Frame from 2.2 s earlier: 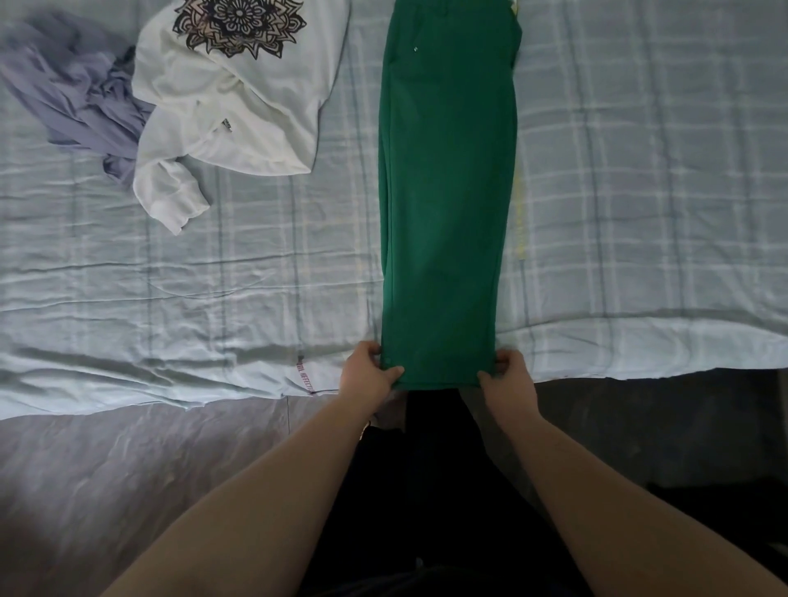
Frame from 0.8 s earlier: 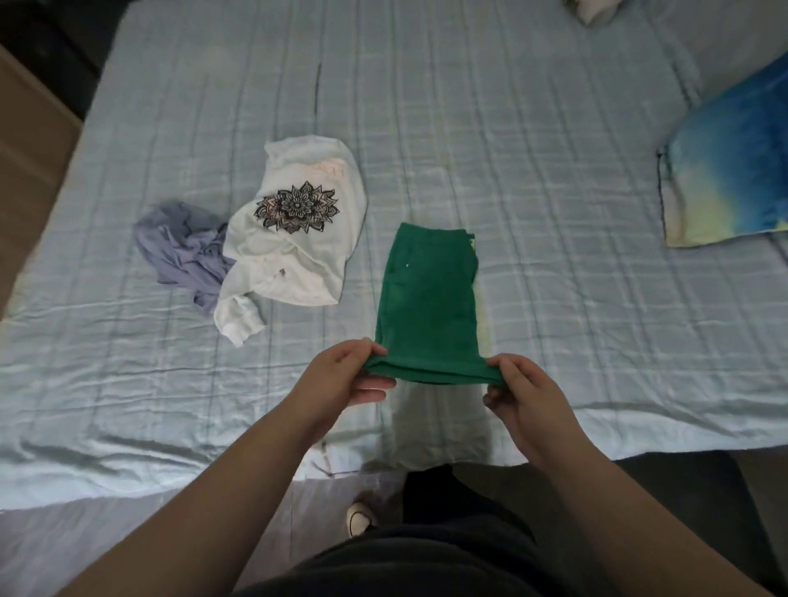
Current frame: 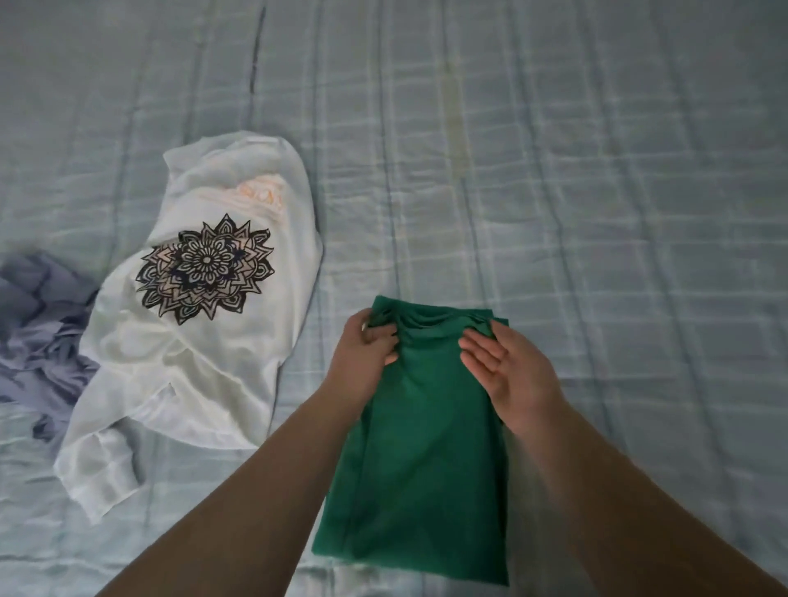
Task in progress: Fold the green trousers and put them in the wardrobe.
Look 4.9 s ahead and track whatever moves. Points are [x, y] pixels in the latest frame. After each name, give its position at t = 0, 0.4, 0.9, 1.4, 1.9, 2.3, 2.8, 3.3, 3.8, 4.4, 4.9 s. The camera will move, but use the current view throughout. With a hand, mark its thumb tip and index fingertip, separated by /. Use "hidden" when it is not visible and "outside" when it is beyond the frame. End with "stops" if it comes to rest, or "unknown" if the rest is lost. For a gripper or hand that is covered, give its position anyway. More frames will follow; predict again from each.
green trousers: [425, 443] [420, 436] [417, 438] [419, 428] [417, 434] [406, 525] [396, 574] [423, 489] [422, 482] [427, 485] [339, 582]
left hand: [393, 341]/[383, 313] [412, 368]/[409, 327] [401, 405]/[401, 359] [382, 525]/[382, 471] [345, 544]/[372, 494] outside outside [372, 418]/[354, 385] [401, 484]/[398, 432] [368, 432]/[351, 436] [250, 536]/[269, 512]
right hand: [493, 330]/[478, 325] [436, 376]/[442, 337] [442, 413]/[452, 366] [437, 535]/[450, 482] [467, 577]/[440, 511] outside outside [502, 438]/[512, 419] [444, 491]/[454, 443] [485, 472]/[504, 470] [437, 526]/[431, 510]

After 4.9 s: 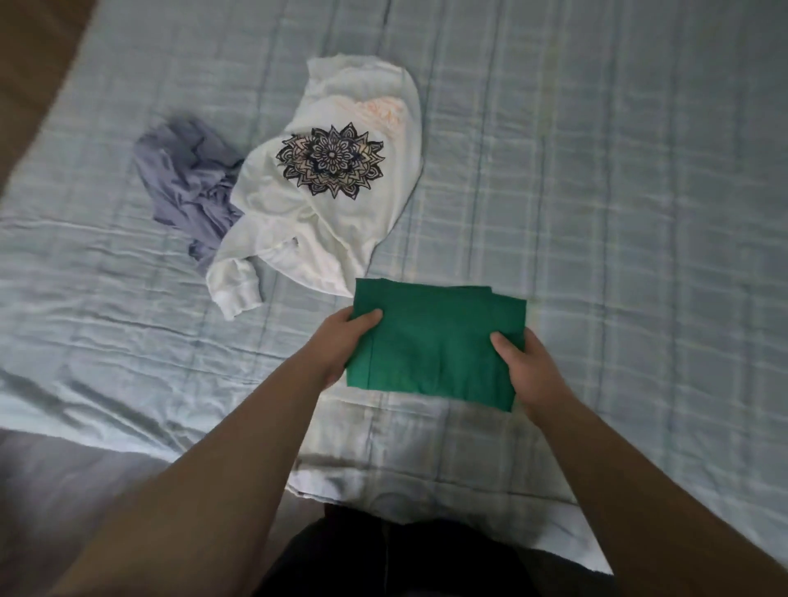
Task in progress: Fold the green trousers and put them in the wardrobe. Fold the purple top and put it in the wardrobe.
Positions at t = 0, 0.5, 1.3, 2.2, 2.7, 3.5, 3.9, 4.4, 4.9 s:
green trousers: [435, 342] [142, 405] outside outside outside outside outside outside hidden
left hand: [380, 313]/[382, 313] outside outside outside outside outside outside outside outside
right hand: [492, 335]/[490, 326] outside outside outside outside outside outside outside outside

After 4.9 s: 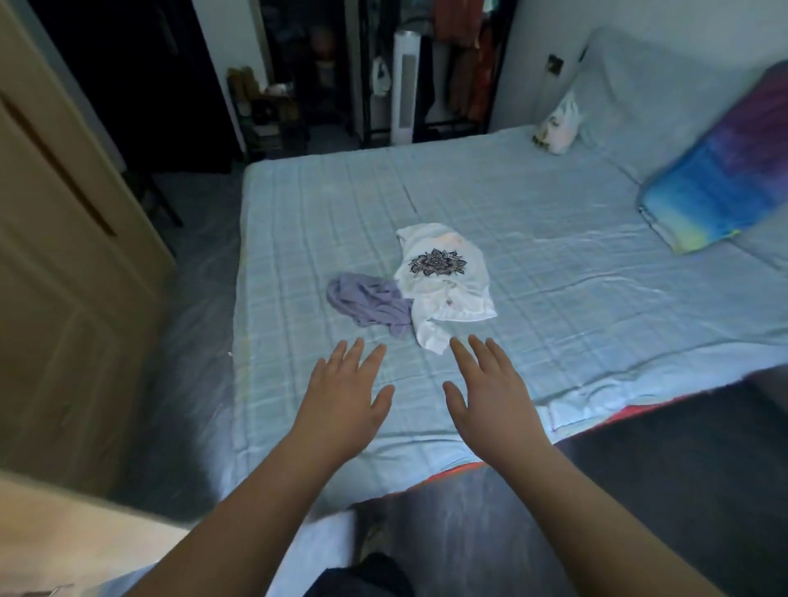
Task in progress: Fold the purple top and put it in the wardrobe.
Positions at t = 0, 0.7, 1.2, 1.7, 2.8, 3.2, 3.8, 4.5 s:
purple polo top: [369, 302] [369, 302] [369, 302] [371, 298] [464, 335] [467, 346] [389, 414] [299, 471]
left hand: [388, 383]/[378, 340] [413, 291]/[401, 278] [378, 308]/[371, 289] [382, 313]/[378, 308] [468, 385]/[468, 380] [444, 375]/[456, 382] [338, 438]/[355, 431] [176, 511]/[206, 486]
right hand: [447, 382]/[456, 338] [435, 287]/[432, 271] [400, 291]/[392, 280] [401, 318]/[399, 309] [531, 360]/[541, 353] [522, 377]/[506, 375] [421, 397]/[392, 388] [336, 439]/[333, 426]

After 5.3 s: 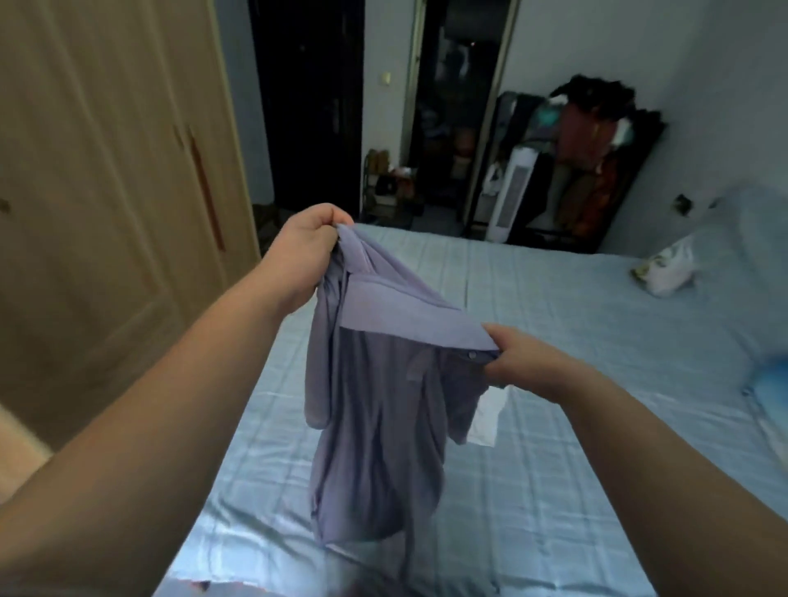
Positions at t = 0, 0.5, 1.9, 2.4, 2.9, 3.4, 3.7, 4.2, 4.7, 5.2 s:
purple polo top: [384, 388] [557, 339] [698, 461] [729, 471] [755, 467] [654, 470] [646, 471] [643, 465] [644, 466] [638, 451]
left hand: [331, 242]/[353, 240] [430, 166]/[457, 158] [551, 246]/[546, 258] [600, 303]/[599, 314] [611, 360]/[614, 362] [558, 379]/[557, 381] [550, 388]/[547, 385] [607, 425]/[600, 412] [601, 419]/[593, 407] [545, 438]/[537, 425]
right hand: [494, 377]/[459, 355] [669, 276]/[682, 254] outside outside outside [674, 398]/[675, 401] [675, 405]/[673, 403] [644, 426]/[638, 412] [648, 425]/[645, 414] [572, 423]/[561, 410]

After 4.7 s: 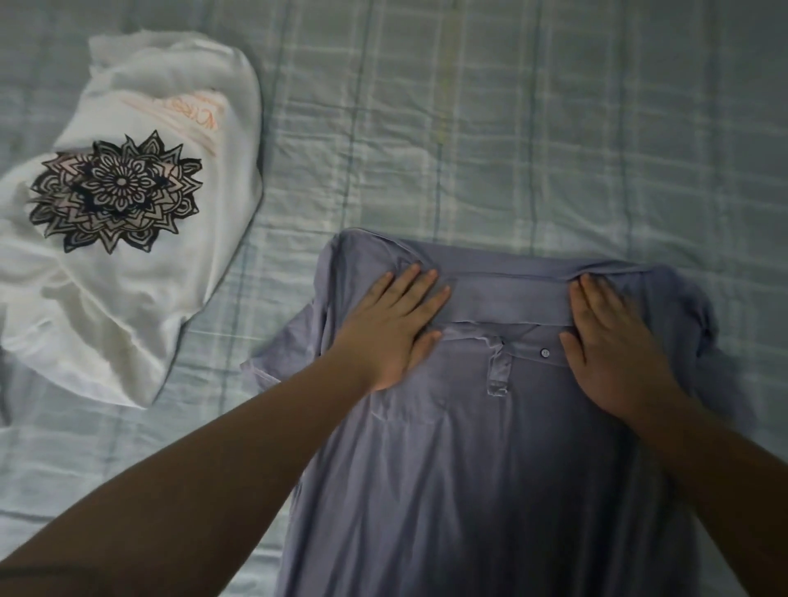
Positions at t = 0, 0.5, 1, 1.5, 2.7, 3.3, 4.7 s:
purple polo top: [492, 443] [467, 446] [440, 443] [422, 444] [476, 477] [498, 464] [548, 441]
left hand: [436, 328]/[441, 285] [259, 393]/[268, 350] [193, 318]/[216, 329] [216, 341]/[205, 329] [377, 380]/[391, 345] [377, 360]/[363, 309] [693, 402]/[696, 346]
right hand: [566, 329]/[581, 289] [341, 352]/[335, 311] [297, 337]/[306, 292] [270, 312]/[278, 262] [447, 377]/[456, 322] [388, 357]/[391, 313] [780, 370]/[780, 370]

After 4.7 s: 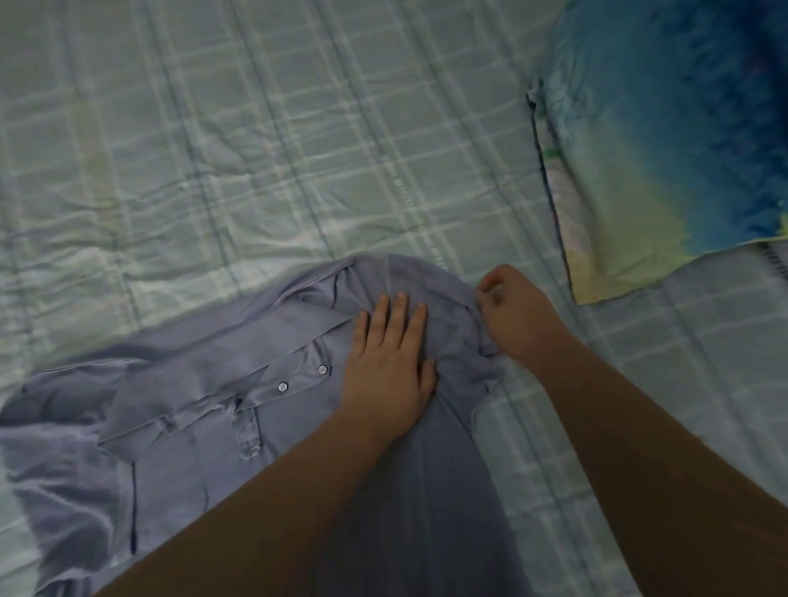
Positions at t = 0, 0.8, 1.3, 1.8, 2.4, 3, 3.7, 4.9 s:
purple polo top: [308, 474] [334, 460] [334, 458] [312, 455] [266, 499] [290, 504] [297, 589] outside
left hand: [430, 357]/[418, 304] [466, 340]/[446, 278] [481, 348]/[463, 280] [503, 358]/[484, 287] [297, 369]/[296, 344] [323, 332]/[326, 326] outside/[278, 535] outside
right hand: [482, 292]/[482, 292] [477, 341]/[491, 355] [546, 366]/[545, 362] [520, 282]/[525, 281] [289, 354]/[302, 354] [390, 418]/[378, 407] outside/[407, 560] outside

